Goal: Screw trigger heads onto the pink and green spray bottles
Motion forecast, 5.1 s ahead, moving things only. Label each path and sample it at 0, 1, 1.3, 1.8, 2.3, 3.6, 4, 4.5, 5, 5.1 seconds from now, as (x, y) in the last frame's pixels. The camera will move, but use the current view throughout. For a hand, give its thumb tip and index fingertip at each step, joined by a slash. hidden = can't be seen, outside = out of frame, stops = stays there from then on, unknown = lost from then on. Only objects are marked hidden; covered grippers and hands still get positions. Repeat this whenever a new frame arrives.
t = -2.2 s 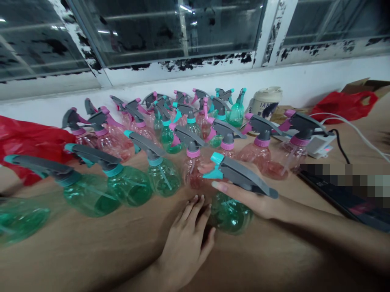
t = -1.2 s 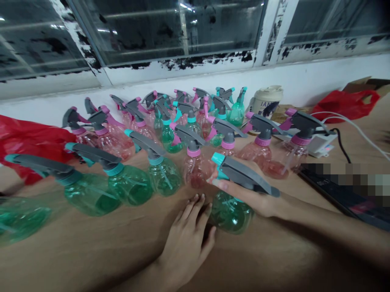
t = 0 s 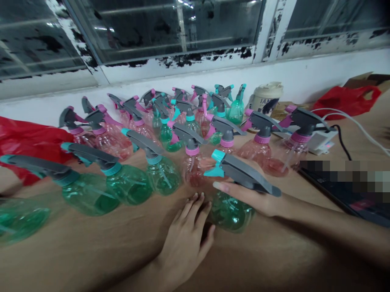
green spray bottle with grey and teal trigger: (232, 200) (232, 199) (225, 204) (172, 251) (67, 283) (52, 207) (48, 204) stops
green spray bottle with grey and teal trigger: (84, 189) (84, 189) (84, 189) (84, 189) (84, 189) (63, 254) (146, 243) (219, 233) (237, 217) (245, 215)
left hand: (210, 226)/(212, 206) (217, 235)/(209, 198) (218, 237)/(207, 198) (181, 289)/(163, 241) outside (29, 229)/(10, 216) (43, 282)/(49, 242) (226, 266)/(211, 208) (250, 242)/(238, 199) (258, 245)/(250, 203)
right hand: (215, 187)/(210, 177) (216, 188)/(215, 180) (209, 200)/(203, 180) outside/(107, 256) unknown

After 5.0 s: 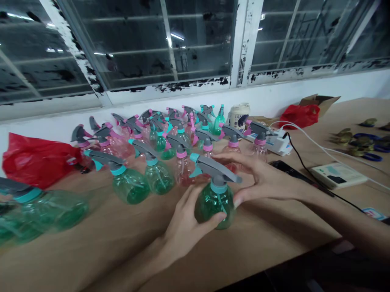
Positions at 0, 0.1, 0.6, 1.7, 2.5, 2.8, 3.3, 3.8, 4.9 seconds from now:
green spray bottle with grey and teal trigger: (215, 200) (221, 199) (224, 196) (232, 189) (231, 189) (231, 189) (231, 189) (233, 191) (234, 191)
left hand: (221, 213)/(213, 184) (227, 215)/(220, 186) (228, 218)/(216, 182) (213, 221)/(207, 196) stops
right hand: (229, 203)/(211, 160) (228, 209)/(210, 164) (215, 178)/(209, 172) (223, 174)/(216, 169) (220, 174)/(225, 175) (221, 174)/(221, 174) (220, 174)/(215, 168) (221, 173)/(219, 172) (220, 173)/(222, 175)

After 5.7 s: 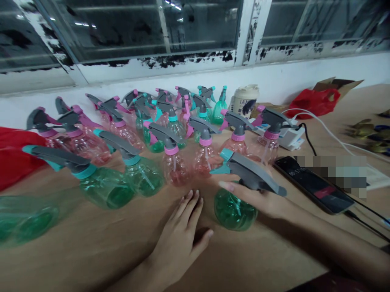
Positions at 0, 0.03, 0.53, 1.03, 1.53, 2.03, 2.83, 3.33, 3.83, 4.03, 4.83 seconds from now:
green spray bottle with grey and teal trigger: (236, 200) (236, 200) (238, 202) (239, 203) (239, 204) (238, 204) (239, 203) (214, 223) outside (56, 277) (59, 209)
green spray bottle with grey and teal trigger: (101, 183) (101, 183) (101, 183) (101, 183) (101, 183) (101, 183) (101, 183) (101, 183) (101, 183) (101, 183) (99, 193)
left hand: (209, 232)/(204, 200) (209, 232)/(204, 200) (209, 231)/(203, 200) (210, 232)/(203, 201) (209, 231)/(204, 200) (209, 231)/(204, 200) (208, 229)/(204, 198) (222, 250)/(203, 200) outside/(70, 277) outside/(25, 272) (56, 228)/(24, 212)
right hand: (222, 185)/(225, 179) (222, 186)/(225, 180) (220, 184)/(224, 182) (222, 194)/(213, 175) (221, 192)/(215, 173) (221, 188)/(219, 183) (223, 190)/(212, 173) (192, 210)/(186, 190) outside outside/(6, 264) (52, 176)/(79, 164)

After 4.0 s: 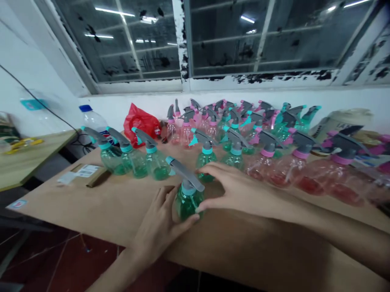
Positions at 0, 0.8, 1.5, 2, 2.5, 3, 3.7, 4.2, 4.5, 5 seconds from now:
green spray bottle with grey and teal trigger: (189, 197) (181, 162) (181, 159) stops
green spray bottle with grey and teal trigger: (207, 158) (205, 160) (229, 194) (282, 214) (292, 205) (302, 196) (296, 195) (297, 194) (298, 194) (300, 195)
left hand: (193, 213)/(184, 186) (184, 171)/(172, 156) (231, 216)/(216, 183) (296, 243)/(282, 201) (306, 256)/(294, 199) (279, 221)/(270, 193) (273, 219)/(267, 195) stops
right hand: (199, 209)/(196, 175) (202, 140)/(207, 138) (234, 173)/(237, 171) (312, 221)/(298, 180) unknown

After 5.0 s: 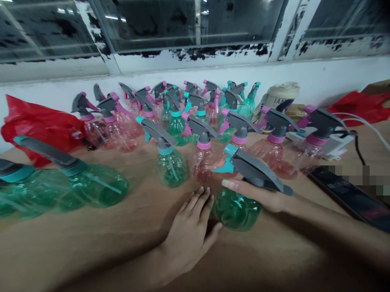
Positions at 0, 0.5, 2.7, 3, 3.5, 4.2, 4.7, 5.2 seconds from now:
right hand: (221, 185)/(217, 177) (223, 186)/(213, 162) (229, 186)/(224, 179) (230, 187)/(237, 183) (230, 185)/(231, 180) (230, 187)/(216, 169) (230, 188)/(226, 184) (224, 187)/(230, 189)

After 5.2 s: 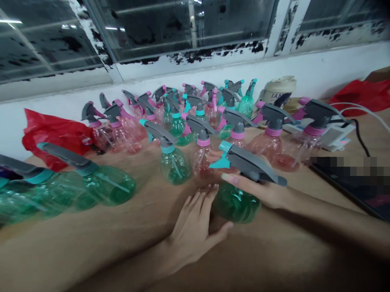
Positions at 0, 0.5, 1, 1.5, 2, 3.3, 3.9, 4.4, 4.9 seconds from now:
green spray bottle with grey and teal trigger: (238, 191) (175, 216) (126, 208) (130, 184) (127, 180) (139, 170) stops
green spray bottle with grey and teal trigger: (173, 160) (173, 160) (173, 160) (170, 165) (175, 177) (259, 192) (240, 184) (240, 185) (243, 186)
left hand: (225, 223)/(216, 190) (186, 231)/(172, 202) (131, 218)/(120, 196) (136, 191)/(124, 174) (132, 193)/(117, 173) (274, 225)/(252, 175) (222, 217)/(218, 188) (221, 215)/(217, 191) (220, 213)/(218, 191)
right hand: (222, 178)/(228, 180) (144, 211)/(152, 195) (139, 168)/(146, 150) (147, 139)/(158, 127) (153, 152)/(160, 140) (259, 177)/(252, 159) (233, 169)/(224, 158) (223, 169)/(217, 160) (226, 164)/(227, 166)

